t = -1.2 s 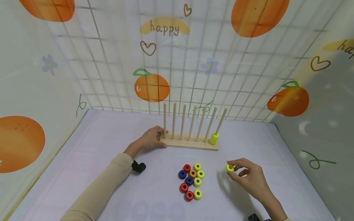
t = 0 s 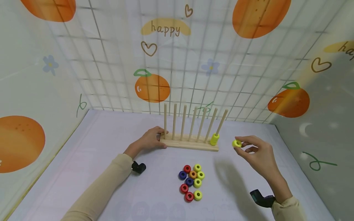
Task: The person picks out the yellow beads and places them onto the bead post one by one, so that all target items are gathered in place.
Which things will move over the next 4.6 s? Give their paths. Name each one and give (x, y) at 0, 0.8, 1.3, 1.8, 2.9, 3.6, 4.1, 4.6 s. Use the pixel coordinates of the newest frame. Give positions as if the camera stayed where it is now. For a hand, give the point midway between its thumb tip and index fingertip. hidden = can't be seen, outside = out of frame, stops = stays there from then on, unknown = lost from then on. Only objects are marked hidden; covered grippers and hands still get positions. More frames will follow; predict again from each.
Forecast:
yellow bead: (237, 144) (236, 128) (235, 114) (229, 109) (217, 133) stops
right hand: (234, 143) (234, 127) (232, 114) (226, 108) (232, 118) (233, 138) (225, 153) (217, 164)

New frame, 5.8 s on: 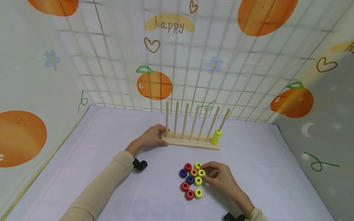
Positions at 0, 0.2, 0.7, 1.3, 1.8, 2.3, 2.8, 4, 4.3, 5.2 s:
yellow bead: (201, 173) (202, 174) (201, 174) (206, 172) (215, 169) (221, 164) (227, 155) (235, 135) (235, 129) (236, 112)
right hand: (200, 173) (200, 173) (199, 173) (204, 172) (213, 169) (219, 163) (225, 155) (233, 135) (233, 129) (234, 112)

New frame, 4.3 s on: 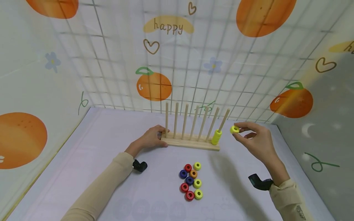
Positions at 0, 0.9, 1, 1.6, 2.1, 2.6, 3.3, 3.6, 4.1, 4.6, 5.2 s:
yellow bead: (235, 130) (236, 113) (235, 111) (231, 108) (220, 130) stops
right hand: (233, 130) (234, 113) (233, 111) (229, 108) (230, 111) (236, 120) (236, 135) (233, 143) (227, 152) (220, 156) (209, 161)

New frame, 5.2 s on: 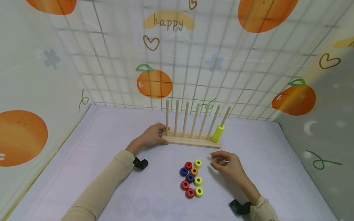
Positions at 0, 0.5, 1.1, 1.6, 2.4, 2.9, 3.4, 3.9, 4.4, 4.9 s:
yellow bead: (197, 163) (197, 163) (197, 163) (197, 163) (209, 159) (221, 153) (229, 147) (234, 137) (236, 129) (237, 120)
right hand: (209, 159) (202, 162) (195, 164) (196, 163) (208, 159) (219, 153) (227, 146) (232, 137) (233, 129) (236, 120)

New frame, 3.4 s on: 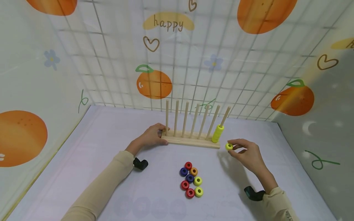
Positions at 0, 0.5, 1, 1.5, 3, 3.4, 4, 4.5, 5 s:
yellow bead: (229, 147) (234, 137) (235, 129) (236, 120) (225, 116) (221, 125) stops
right hand: (227, 147) (232, 137) (233, 129) (235, 120) (228, 108) (231, 112) (232, 123) (226, 138) (224, 152)

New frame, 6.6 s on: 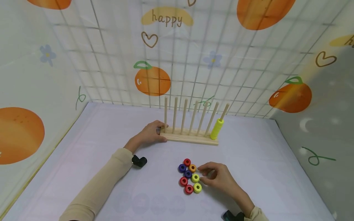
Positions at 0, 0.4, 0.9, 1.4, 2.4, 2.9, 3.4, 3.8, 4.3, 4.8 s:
yellow bead: (195, 178) (195, 179) (194, 179) (195, 177) (209, 171) (217, 169) (222, 165) (225, 164) (229, 158) (231, 152)
right hand: (198, 174) (195, 178) (192, 178) (193, 177) (206, 171) (214, 167) (220, 165) (222, 163) (226, 158) (229, 152)

